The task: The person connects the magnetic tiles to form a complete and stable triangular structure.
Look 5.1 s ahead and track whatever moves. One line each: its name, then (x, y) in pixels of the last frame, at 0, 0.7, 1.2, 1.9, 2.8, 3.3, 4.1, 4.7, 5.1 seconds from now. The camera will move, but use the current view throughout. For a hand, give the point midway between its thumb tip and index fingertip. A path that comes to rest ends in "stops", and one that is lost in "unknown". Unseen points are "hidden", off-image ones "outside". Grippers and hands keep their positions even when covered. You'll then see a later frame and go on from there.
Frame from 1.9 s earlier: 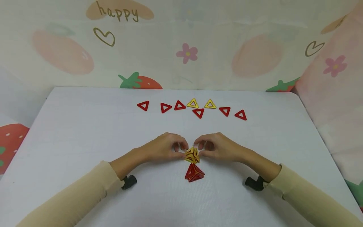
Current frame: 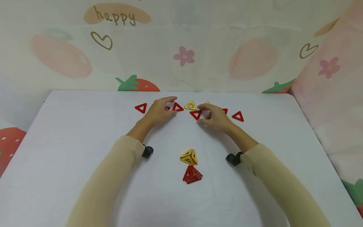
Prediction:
red triangular magnetic tile: (178, 108) (178, 108) (178, 112) (179, 122) (181, 128) (182, 129) stops
red triangular magnetic tile: (196, 115) (196, 114) (196, 115) (195, 123) (193, 129) stops
left hand: (175, 105) (177, 105) (177, 110) (179, 119) (181, 123) stops
right hand: (195, 115) (194, 115) (193, 116) (193, 124) (191, 127) (194, 128) (191, 130) stops

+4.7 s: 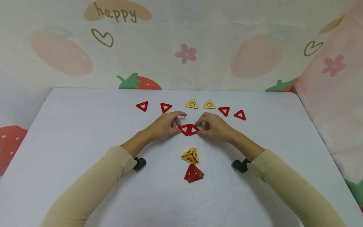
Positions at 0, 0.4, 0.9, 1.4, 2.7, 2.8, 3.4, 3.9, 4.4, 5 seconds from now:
red triangular magnetic tile: (240, 115) (240, 115) (240, 115) (240, 115) (240, 115) (240, 115) (239, 115) (237, 118) (233, 121) (226, 124)
right hand: (193, 129) (193, 129) (191, 129) (191, 129) (235, 112) (236, 112) (236, 114) (234, 117) (230, 120) (223, 122)

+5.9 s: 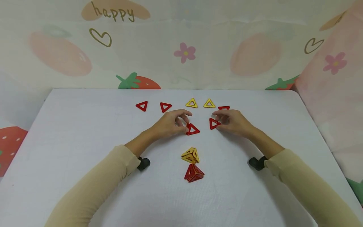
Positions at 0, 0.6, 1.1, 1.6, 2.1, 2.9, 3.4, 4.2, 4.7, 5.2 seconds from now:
red triangular magnetic tile: (214, 124) (209, 124) (204, 125) (200, 125) (198, 126) (198, 126) (198, 126) (197, 126) (194, 126) (194, 126)
right hand: (210, 121) (205, 122) (200, 122) (197, 121) (199, 124) (198, 125) (198, 125) (195, 125) (191, 125) (191, 124)

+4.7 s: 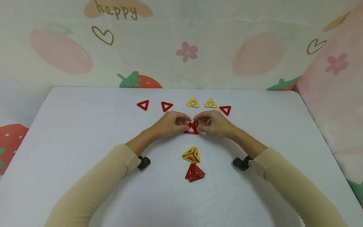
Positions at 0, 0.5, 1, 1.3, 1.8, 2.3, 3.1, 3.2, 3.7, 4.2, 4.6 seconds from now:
right hand: (193, 124) (192, 123) (193, 125) (192, 126) (192, 127) (192, 126) (194, 125) (195, 123) (219, 105) (224, 108) (222, 111)

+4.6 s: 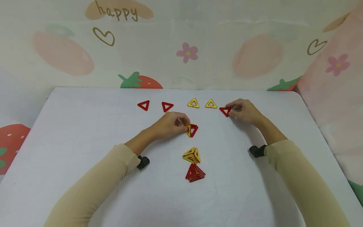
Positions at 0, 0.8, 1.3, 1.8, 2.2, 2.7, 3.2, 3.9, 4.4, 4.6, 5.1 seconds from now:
red triangular magnetic tile: (226, 111) (218, 119) (211, 125) (205, 128) (201, 128) stops
right hand: (223, 111) (215, 119) (209, 124) (203, 127) (201, 127) (200, 127) (200, 127) stops

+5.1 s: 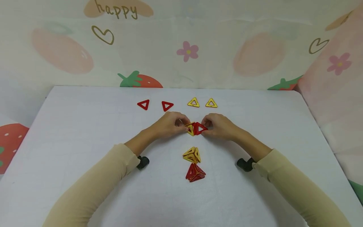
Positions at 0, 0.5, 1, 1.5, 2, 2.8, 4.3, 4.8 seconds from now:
right hand: (199, 129) (198, 128) (195, 126) (193, 125) (192, 125) (189, 125) stops

